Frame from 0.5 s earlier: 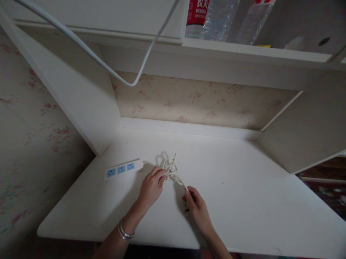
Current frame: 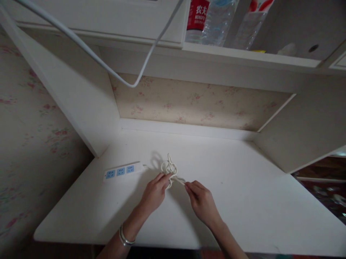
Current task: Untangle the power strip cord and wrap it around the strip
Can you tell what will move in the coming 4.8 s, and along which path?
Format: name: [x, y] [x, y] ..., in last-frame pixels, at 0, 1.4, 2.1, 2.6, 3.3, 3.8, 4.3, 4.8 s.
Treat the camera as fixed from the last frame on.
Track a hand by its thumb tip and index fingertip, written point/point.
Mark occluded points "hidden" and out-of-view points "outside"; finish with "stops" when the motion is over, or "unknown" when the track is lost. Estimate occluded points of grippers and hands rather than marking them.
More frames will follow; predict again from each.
white power strip with cord: [169, 171] [171, 182] [177, 175] [176, 178] [176, 181] [174, 181] [175, 185] [175, 186]
left hand: [166, 183]/[175, 174] [159, 173]/[160, 173] [177, 179]/[179, 177] [169, 188]/[170, 187] [170, 186]/[173, 184] [168, 184]/[172, 183] [170, 190]/[174, 190] [170, 188]/[174, 190]
right hand: [188, 187]/[183, 189] [185, 181]/[186, 189] [192, 194]/[193, 176] [196, 190]/[195, 181] [196, 198]/[192, 199] [187, 198]/[185, 199] [188, 181]/[181, 178] [185, 182]/[181, 188]

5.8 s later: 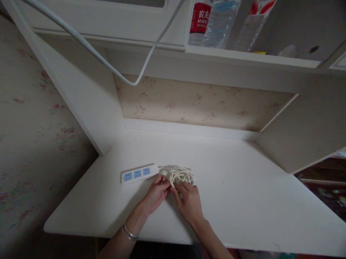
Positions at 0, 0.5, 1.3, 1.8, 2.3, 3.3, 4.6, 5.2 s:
white power strip with cord: [180, 176] [177, 176] [181, 175] [181, 179] [189, 179] [186, 184] [185, 184] [187, 177]
left hand: [170, 183]/[165, 183] [177, 187]/[176, 179] [175, 193]/[168, 194] [191, 167]/[192, 167] [190, 184]/[193, 179] [180, 182]/[181, 180] [181, 196]/[182, 189] [170, 199]/[173, 182]
right hand: [175, 189]/[173, 189] [185, 173]/[184, 179] [188, 163]/[186, 172] [187, 174]/[183, 174] [210, 167]/[210, 167] [210, 180]/[212, 179] [184, 192]/[181, 197] [197, 178]/[194, 181]

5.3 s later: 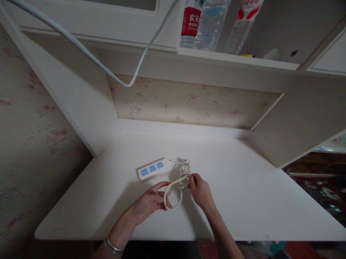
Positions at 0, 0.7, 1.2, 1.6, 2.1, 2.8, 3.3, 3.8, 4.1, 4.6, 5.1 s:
white power strip with cord: [182, 175] [185, 173] [180, 174] [182, 172] [183, 176] [181, 164] [190, 172] [194, 172] [195, 176] [186, 183] [192, 186]
left hand: [166, 193]/[172, 185] [176, 189]/[177, 197] [180, 183]/[177, 195] [178, 197]/[179, 201] [171, 187]/[182, 175] [168, 177]/[167, 174] [190, 162]/[189, 157] [191, 178]/[194, 177] [189, 171]/[191, 173] [182, 174]/[183, 178] [157, 167]/[156, 169]
right hand: [190, 176]/[188, 179] [194, 167]/[191, 169] [185, 172]/[183, 172] [189, 165]/[188, 165] [189, 169]/[186, 166] [183, 176]/[181, 166] [211, 160]/[204, 155] [233, 158]/[232, 157] [229, 161]/[229, 159] [223, 164]/[221, 164] [228, 167]/[225, 171]

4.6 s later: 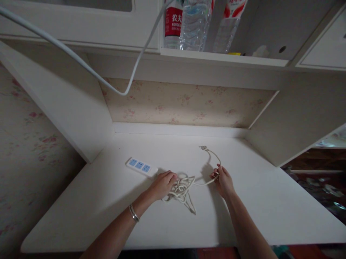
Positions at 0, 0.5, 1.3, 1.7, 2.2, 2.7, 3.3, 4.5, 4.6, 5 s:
white power strip with cord: [181, 187] [187, 190] [186, 187] [182, 190] [182, 186] [177, 178] [179, 179] [173, 173] [173, 174] [175, 169]
left hand: [176, 177]/[178, 181] [151, 171]/[151, 173] [183, 180]/[188, 179] [185, 179]/[188, 179] [180, 178]/[178, 182] [168, 190]/[166, 198] [175, 174]/[177, 176] [153, 159]/[157, 166] [156, 159]/[160, 165] [167, 158]/[170, 160]
right hand: [218, 166]/[217, 165] [224, 168]/[222, 172] [201, 180]/[201, 184] [188, 177]/[188, 179] [190, 171]/[188, 174] [195, 168]/[193, 170] [190, 168]/[189, 170] [194, 160]/[193, 160] [191, 165]/[190, 164] [168, 178]/[164, 181]

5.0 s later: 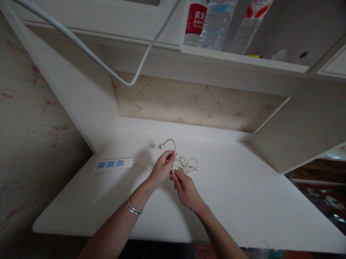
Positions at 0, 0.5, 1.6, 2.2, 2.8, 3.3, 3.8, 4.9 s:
white power strip with cord: [182, 166] [181, 173] [189, 165] [186, 167] [186, 167] [177, 169] [175, 165] [172, 168]
right hand: [174, 174]/[170, 177] [199, 158]/[193, 157] [225, 172]/[224, 171] [206, 175]/[202, 174] [210, 177]/[206, 177] [205, 168]/[203, 169] [201, 170]/[199, 167] [192, 161]/[191, 162]

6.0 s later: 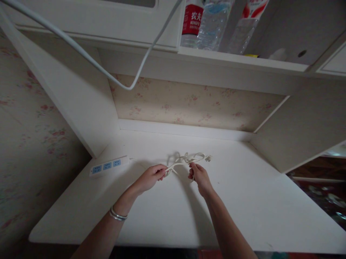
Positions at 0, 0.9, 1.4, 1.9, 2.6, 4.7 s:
white power strip with cord: [178, 162] [181, 169] [185, 165] [184, 159] [178, 162] [184, 168]
right hand: [191, 162]/[189, 167] [193, 164]/[191, 171] [200, 161]/[199, 166] [195, 172]/[194, 166] [184, 162]/[179, 161] unknown

